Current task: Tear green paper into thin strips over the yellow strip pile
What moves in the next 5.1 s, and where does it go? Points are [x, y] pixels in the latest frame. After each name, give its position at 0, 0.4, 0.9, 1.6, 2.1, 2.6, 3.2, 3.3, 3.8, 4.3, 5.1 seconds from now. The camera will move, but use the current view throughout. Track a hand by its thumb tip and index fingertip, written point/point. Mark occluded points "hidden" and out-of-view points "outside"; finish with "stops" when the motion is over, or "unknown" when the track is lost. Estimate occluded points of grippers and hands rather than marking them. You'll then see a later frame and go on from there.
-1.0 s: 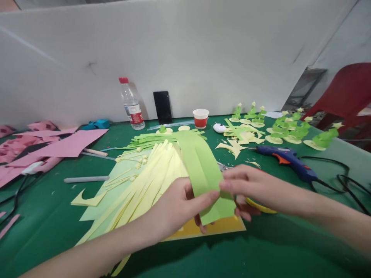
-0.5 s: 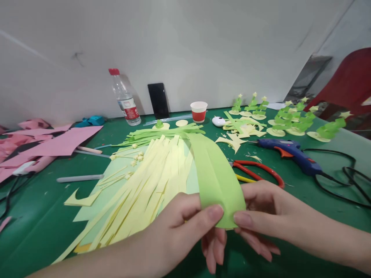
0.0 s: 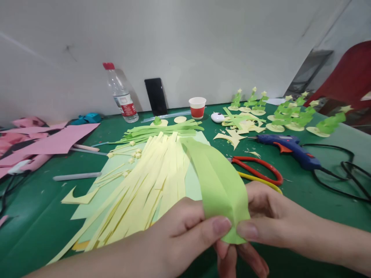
green paper strip: [220, 187] [215, 178] [218, 181] [221, 185] [221, 190] [223, 188] [224, 195] [221, 194] [225, 208] [225, 208] [222, 204]
left hand: [235, 218]/[223, 272] [233, 211]/[237, 247] [241, 218]/[239, 240] [236, 226]/[250, 255] [232, 209]/[241, 241] [227, 213]/[240, 251] [221, 206]/[224, 238] [221, 206]/[228, 236] [220, 206]/[230, 229] [218, 204]/[214, 229] [218, 210]/[216, 235]
right hand: [233, 230]/[219, 269] [230, 224]/[228, 244] [227, 220]/[225, 234] [226, 232]/[233, 245] [226, 226]/[209, 252] [231, 228]/[211, 247] [230, 231]/[222, 244] [229, 223]/[226, 240] [225, 222]/[226, 238] [225, 225]/[225, 239] [230, 229]/[226, 239]

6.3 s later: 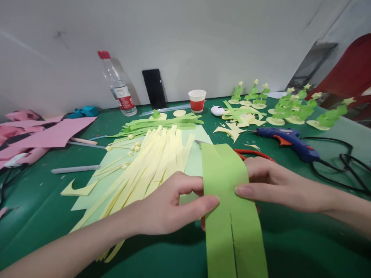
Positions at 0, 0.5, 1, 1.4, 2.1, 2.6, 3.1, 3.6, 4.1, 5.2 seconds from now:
green paper strip: [223, 207] [220, 210] [221, 195] [221, 200] [217, 201] [215, 200] [216, 202] [214, 212] [218, 207] [214, 212]
left hand: [218, 198]/[213, 218] [219, 199]/[207, 220] [219, 203]/[209, 227] [219, 195]/[205, 220] [219, 193]/[211, 219] [220, 196]/[217, 215] [217, 194]/[204, 223] [215, 198]/[205, 223] [218, 197]/[203, 219] [218, 194]/[203, 216]
right hand: [228, 198]/[235, 215] [225, 205]/[229, 215] [228, 208]/[219, 209] [229, 208]/[208, 212] [223, 204]/[231, 216] [221, 201]/[229, 216] [219, 205]/[242, 221] [226, 205]/[241, 217] [225, 205]/[233, 218] [225, 203]/[227, 216]

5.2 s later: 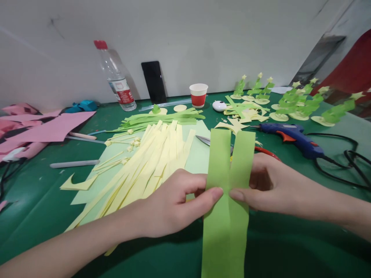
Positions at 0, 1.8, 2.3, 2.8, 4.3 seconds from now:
green paper strip: [216, 208] [173, 188] [173, 188] [173, 188] [199, 178]
green paper strip: hidden [224, 189] [223, 186] [223, 183] [206, 202]
right hand: [227, 199]/[230, 212] [225, 160]/[218, 171] [224, 161]/[217, 170] [236, 179]/[235, 170] [225, 123]/[226, 115]

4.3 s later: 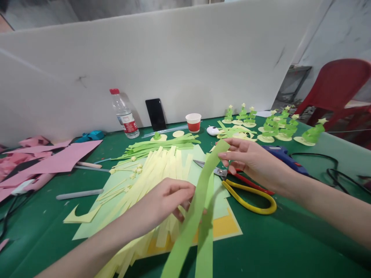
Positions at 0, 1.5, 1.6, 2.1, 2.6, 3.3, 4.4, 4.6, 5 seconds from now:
green paper strip: [196, 205] [185, 219] [176, 237] [174, 231] [175, 234] [178, 240] [176, 251] [178, 250] [174, 221]
left hand: [203, 194]/[206, 214] [211, 201]/[212, 214] [210, 200]/[211, 206] [207, 192]/[207, 202] [206, 197]/[208, 206] [209, 202]/[210, 210] [217, 223]/[215, 244] [218, 224]/[215, 241] [210, 212]/[207, 220]
right hand: [214, 155]/[215, 147] [210, 199]/[217, 211] [210, 199]/[219, 212] [203, 198]/[207, 208] [205, 200]/[208, 209] [204, 200]/[208, 215] [219, 188]/[234, 202] [212, 214]/[223, 225] [231, 176]/[246, 189]

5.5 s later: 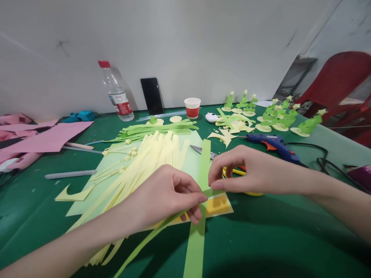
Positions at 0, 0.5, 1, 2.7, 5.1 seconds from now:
green paper strip: [168, 220] [170, 204] [174, 227] [194, 182] [230, 169]
left hand: [210, 201]/[209, 217] [201, 194]/[198, 207] [209, 207]/[206, 229] [197, 189]/[192, 200] unknown
right hand: [210, 188]/[211, 195] [231, 158]/[239, 166] [212, 200]/[209, 208] [244, 167]/[240, 172] [242, 179]/[253, 200]

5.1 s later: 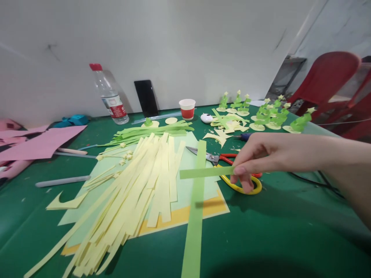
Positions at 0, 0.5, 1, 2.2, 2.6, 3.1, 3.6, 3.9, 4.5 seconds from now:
green paper strip: [223, 171] [218, 175] [208, 191] [212, 174] [203, 196] [214, 177] [206, 184] [209, 194] [221, 166]
right hand: [234, 180]/[246, 200] [232, 182]/[241, 201] [218, 194]/[236, 215] [227, 181]/[253, 192] [213, 198]/[236, 209] [223, 184]/[246, 198] [208, 182]/[205, 188] [209, 195]/[210, 202] [225, 167]/[238, 173]

